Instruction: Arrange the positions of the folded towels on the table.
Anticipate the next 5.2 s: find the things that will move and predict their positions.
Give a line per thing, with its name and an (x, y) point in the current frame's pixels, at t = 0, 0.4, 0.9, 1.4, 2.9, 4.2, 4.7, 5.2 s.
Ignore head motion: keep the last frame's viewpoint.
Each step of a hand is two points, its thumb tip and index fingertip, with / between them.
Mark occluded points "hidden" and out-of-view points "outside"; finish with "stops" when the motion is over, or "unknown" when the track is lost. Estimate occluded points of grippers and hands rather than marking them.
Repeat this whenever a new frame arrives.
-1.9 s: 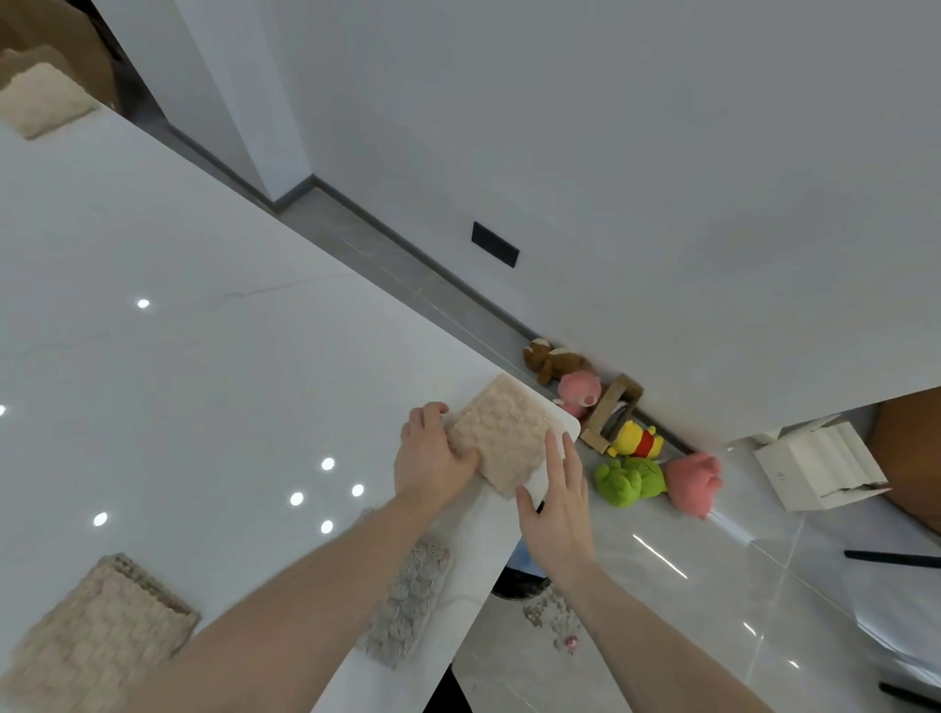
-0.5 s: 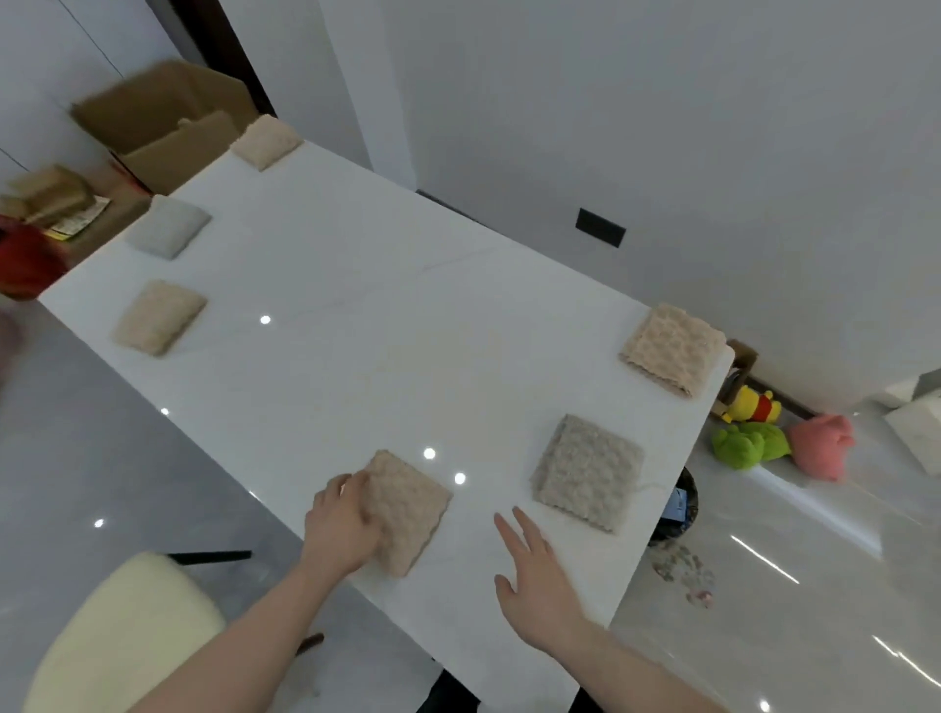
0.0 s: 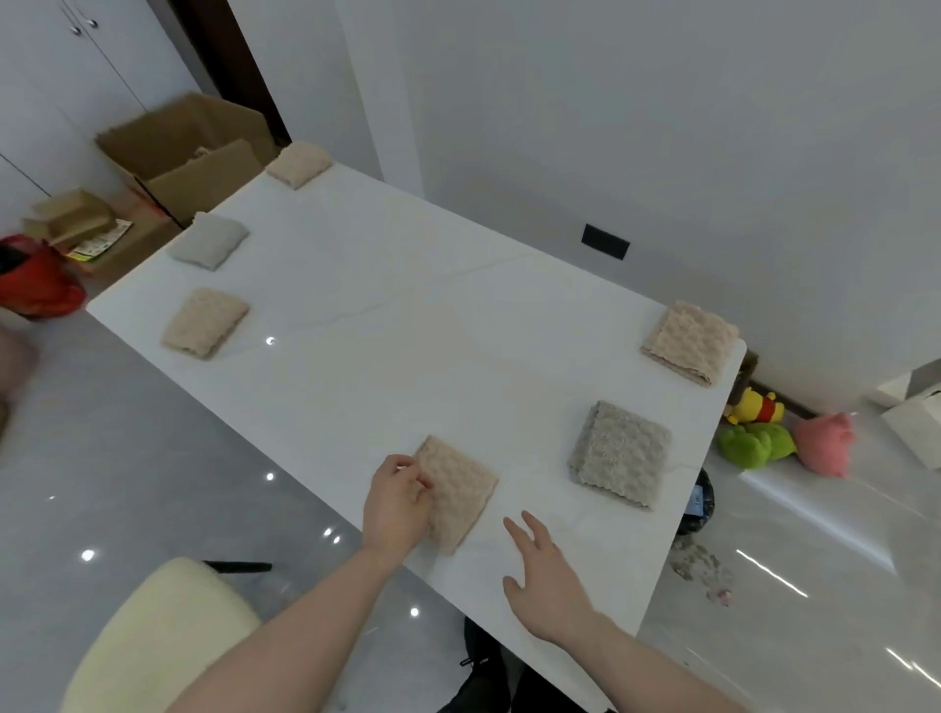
folded beige towel: (204, 322) (204, 322) (204, 322) (204, 322) (204, 322) (204, 322) (204, 319) (187, 309)
left hand: (424, 492)/(434, 489) (420, 501)/(421, 482) (444, 531)/(453, 516) (447, 521)/(466, 501) (408, 469)/(409, 465) (213, 384)/(211, 352) (182, 316)/(182, 305) (184, 310)/(191, 310)
right hand: (507, 574)/(508, 517) (528, 582)/(530, 525) (533, 591)/(529, 535) (471, 507)/(471, 513) (446, 540)/(457, 506) (312, 405)/(320, 357) (224, 345)/(249, 322) (216, 308)/(233, 310)

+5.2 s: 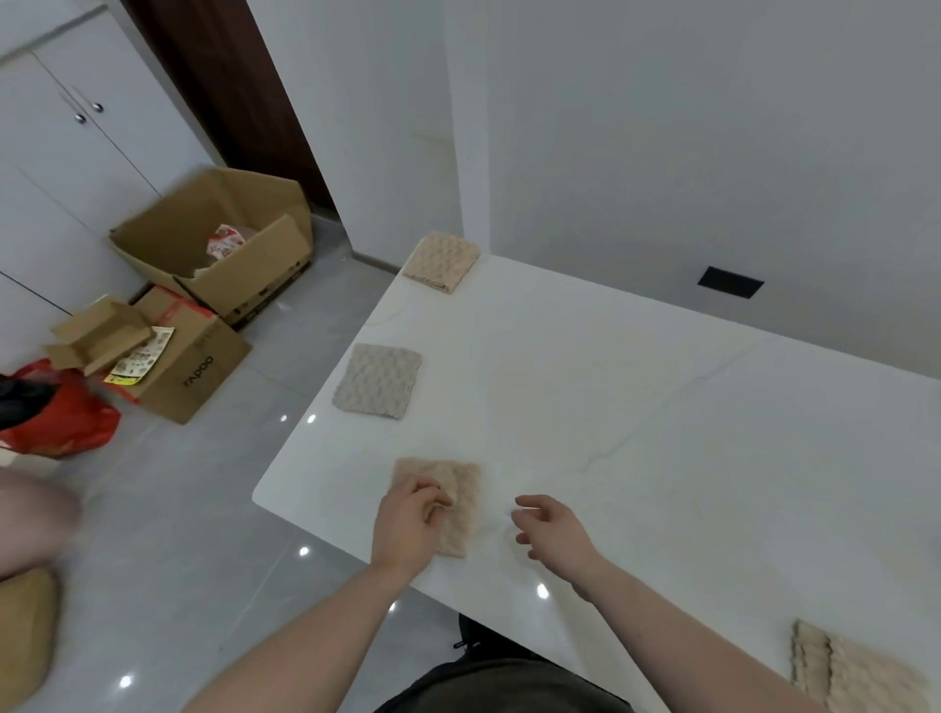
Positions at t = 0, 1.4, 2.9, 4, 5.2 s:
folded beige towel: (441, 504) (424, 496) (410, 522) stops
left hand: (437, 507)/(450, 506) (396, 490)/(391, 476) (314, 444)/(328, 417) (362, 366)/(363, 368) (328, 392)/(353, 361)
right hand: (515, 513)/(516, 502) (448, 512)/(444, 466) (368, 486)/(388, 445) (375, 404)/(397, 381) (375, 415)/(383, 377)

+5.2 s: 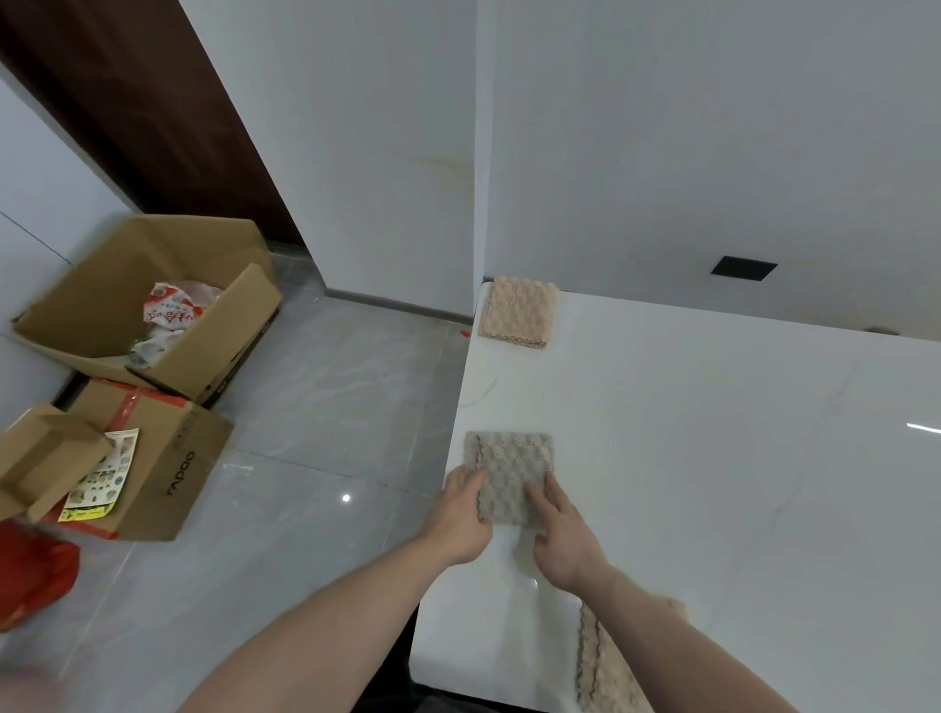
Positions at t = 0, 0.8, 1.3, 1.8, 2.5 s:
left hand: (477, 520)/(485, 468) (479, 338)/(482, 324) (500, 305)/(500, 291) (512, 300)/(530, 305) (494, 320)/(501, 305)
right hand: (551, 538)/(532, 482) (540, 397)/(548, 365) (520, 333)/(533, 308) (541, 332)/(559, 310) (527, 341)/(534, 312)

